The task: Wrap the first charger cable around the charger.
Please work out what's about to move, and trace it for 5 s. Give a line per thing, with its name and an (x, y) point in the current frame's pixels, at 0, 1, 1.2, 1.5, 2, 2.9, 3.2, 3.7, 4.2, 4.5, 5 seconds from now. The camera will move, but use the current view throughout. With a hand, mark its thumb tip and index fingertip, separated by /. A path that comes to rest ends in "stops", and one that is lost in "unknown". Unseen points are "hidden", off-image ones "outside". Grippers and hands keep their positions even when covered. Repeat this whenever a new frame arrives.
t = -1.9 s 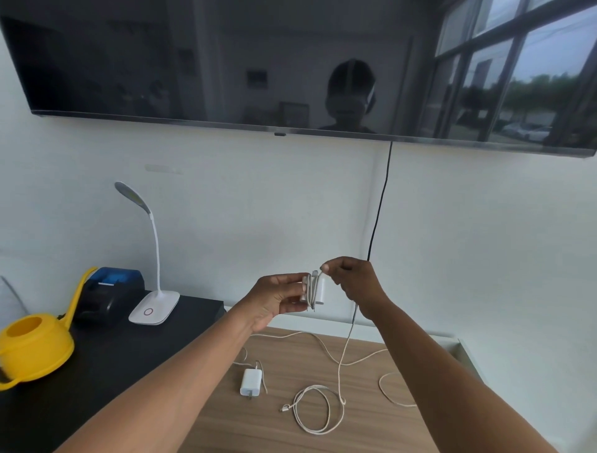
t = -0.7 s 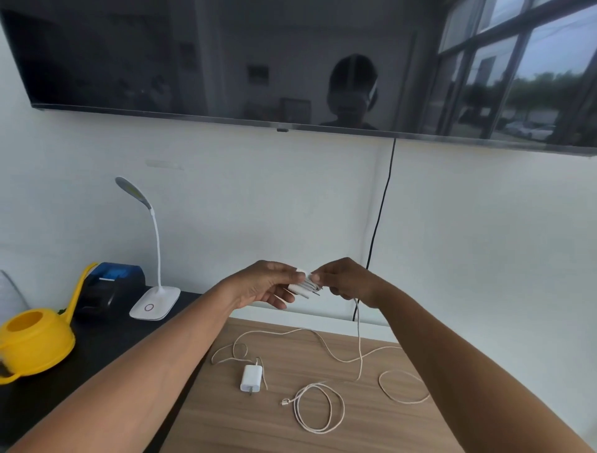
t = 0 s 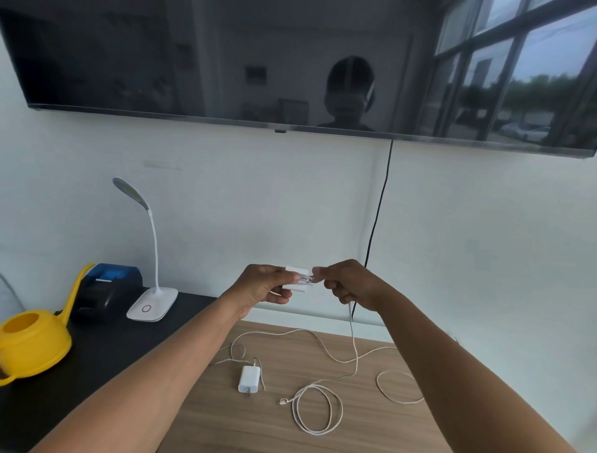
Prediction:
white charger with cable: (298, 279) (289, 277) (288, 275) (291, 278) (298, 289) (284, 259) (289, 258) (296, 269) (296, 281) (289, 264) (295, 255)
left hand: (298, 277)/(298, 277) (292, 270)/(287, 275) (290, 269)/(286, 275) (292, 272)/(293, 276) (302, 284)/(299, 289) (285, 251)/(284, 259) (290, 251)/(293, 254) (296, 264)/(297, 270) (298, 278)/(292, 279) (294, 260)/(286, 266) (296, 250)/(295, 256)
right hand: (312, 271)/(313, 284) (299, 288)/(300, 298) (298, 292)/(296, 299) (300, 293)/(295, 300) (314, 276)/(317, 283) (303, 272)/(315, 284) (297, 276)/(293, 281) (316, 268)/(313, 278) (306, 262)/(311, 270) (309, 263)/(314, 272) (303, 275)/(301, 282)

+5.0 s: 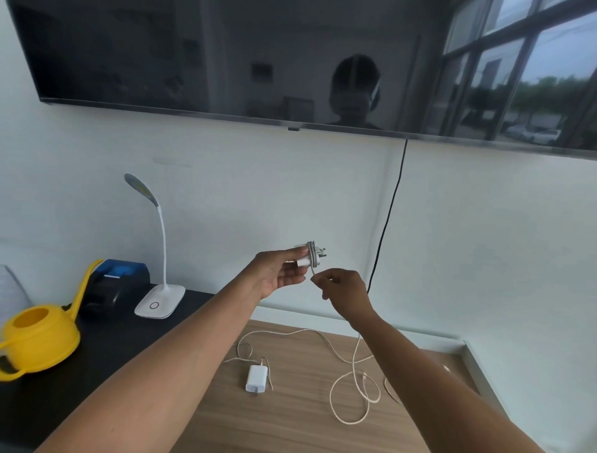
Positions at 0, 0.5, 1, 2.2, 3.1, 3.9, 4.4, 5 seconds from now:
white charger with cable: (308, 255) (317, 276) (313, 277) (320, 264) (305, 259) (317, 265) (315, 282) (301, 258)
left hand: (309, 250)/(308, 256) (317, 266)/(317, 278) (316, 272)/(307, 271) (314, 257)/(315, 263) (307, 255)/(298, 257) (313, 256)/(311, 264) (315, 275)/(308, 274) (297, 256)/(296, 261)
right hand: (316, 275)/(313, 282) (334, 272)/(331, 279) (327, 259)/(329, 269) (334, 266)/(332, 272) (321, 261)/(320, 271) (329, 272)/(330, 281) (320, 259)/(327, 271) (310, 279)/(311, 289)

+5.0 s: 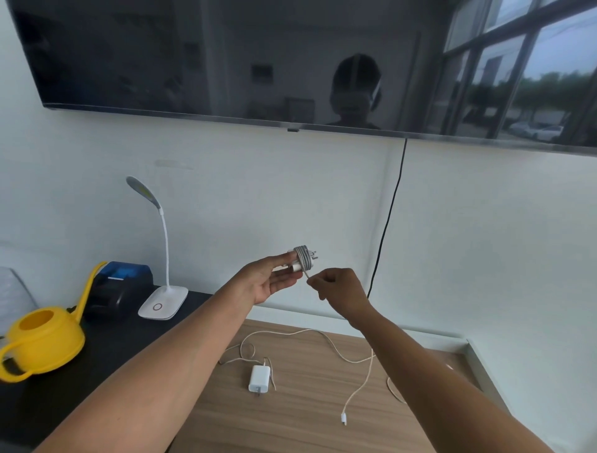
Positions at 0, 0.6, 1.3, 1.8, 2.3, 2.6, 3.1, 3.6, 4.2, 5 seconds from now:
white charger with cable: (301, 259) (315, 270) (311, 274) (299, 257) (317, 283) (322, 297) (305, 271) (305, 262) (308, 267) (306, 273)
left hand: (298, 257)/(297, 262) (308, 264)/(308, 273) (308, 268)/(302, 273) (292, 253)/(290, 264) (309, 275)/(308, 284) (317, 288)/(314, 295) (301, 268)/(300, 273) (295, 260)/(299, 269) (299, 260)/(302, 269) (300, 267)/(302, 274)
right hand: (311, 279)/(312, 290) (326, 277)/(330, 286) (324, 261)/(324, 273) (311, 284)/(309, 294) (331, 284)/(334, 292) (324, 270)/(330, 276) (317, 272)/(318, 285) (310, 285)/(313, 290) (317, 276)/(316, 258) (315, 281)/(315, 268)

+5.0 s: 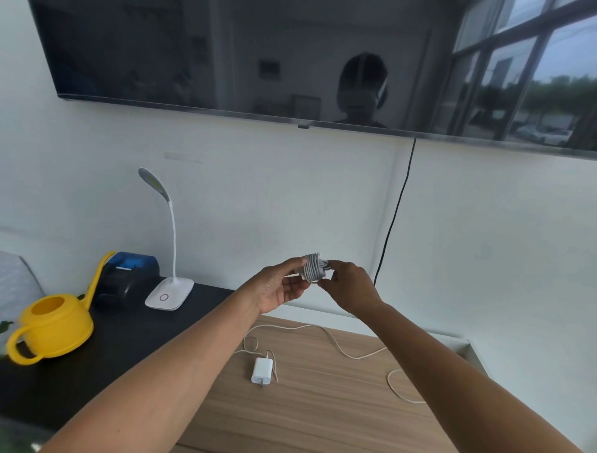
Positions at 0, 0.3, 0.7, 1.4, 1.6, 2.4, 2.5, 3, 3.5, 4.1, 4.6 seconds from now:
white charger with cable: (312, 268) (312, 268) (310, 271) (310, 281) (312, 281) (313, 272) (313, 274) (313, 274) (315, 276) (320, 279) (324, 287)
left hand: (307, 262)/(308, 269) (309, 261)/(313, 269) (307, 264)/(313, 272) (312, 273)/(316, 276) (313, 279)/(317, 275) (316, 271)/(320, 266) (318, 271)/(320, 266) (315, 274)/(318, 269) (312, 275)/(319, 265) (322, 279)/(324, 272) (327, 286)/(319, 274)
right hand: (321, 276)/(321, 263) (323, 275)/(325, 261) (327, 272)/(325, 267) (340, 263)/(339, 267) (339, 265)/(336, 269) (352, 256)/(348, 247) (345, 258)/(347, 249) (332, 257)/(330, 258) (331, 265)/(332, 268) (333, 267)/(333, 268) (338, 273)/(336, 278)

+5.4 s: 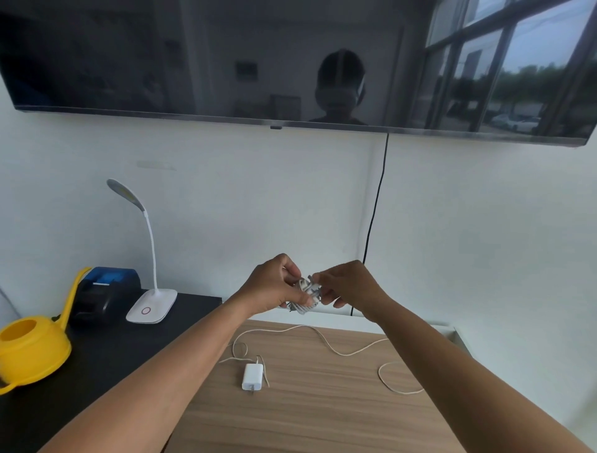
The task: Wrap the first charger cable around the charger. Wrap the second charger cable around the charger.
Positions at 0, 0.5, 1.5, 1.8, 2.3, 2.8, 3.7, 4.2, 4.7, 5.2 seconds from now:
white charger with cable: (305, 296) (311, 298) (315, 307) (317, 301) (316, 307) (316, 321) (323, 384) (308, 399) (312, 405) (312, 402)
left hand: (313, 305)/(297, 278) (318, 306)/(303, 278) (319, 319)/(306, 288) (319, 311)/(310, 288) (326, 315)/(309, 287) (325, 318)/(321, 311) (325, 375)/(325, 377) (308, 393)/(302, 392) (308, 399)/(302, 397) (263, 391)/(263, 391)
right hand: (314, 276)/(314, 286) (317, 276)/(316, 282) (326, 293)/(325, 301) (329, 298)/(330, 297) (332, 282)/(326, 286) (343, 278)/(335, 280) (354, 363)/(348, 350) (323, 398)/(321, 395) (320, 405)/(317, 395) (320, 390)/(323, 372)

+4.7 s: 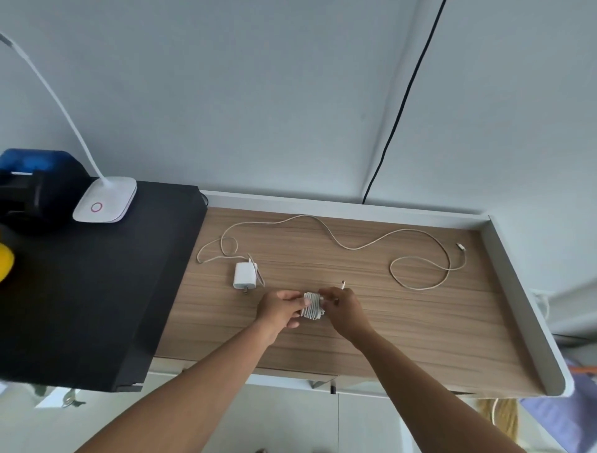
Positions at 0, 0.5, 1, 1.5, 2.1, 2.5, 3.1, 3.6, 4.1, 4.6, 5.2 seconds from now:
white charger with cable: (245, 276) (244, 274) (248, 274) (241, 283) (212, 242) (191, 227) (145, 237) (138, 219) (165, 217) (182, 235) (153, 218)
left hand: (309, 301)/(302, 297) (256, 294)/(257, 294) (255, 277)/(244, 271) (244, 288)/(250, 267) (206, 232)/(221, 224) (191, 193)/(206, 204) (153, 193)/(177, 204) (126, 169)/(140, 178) (163, 161)/(181, 170) (201, 193)/(215, 201) (155, 171)/(171, 176)
right hand: (322, 305)/(318, 294) (322, 292)/(327, 272) (258, 263)/(264, 256) (267, 227)/(270, 232) (242, 137)/(240, 145) (253, 108)/(243, 120) (312, 109)/(295, 117) (333, 136)/(322, 134) (244, 186)/(230, 210) (208, 177)/(238, 165) (291, 155)/(284, 165)

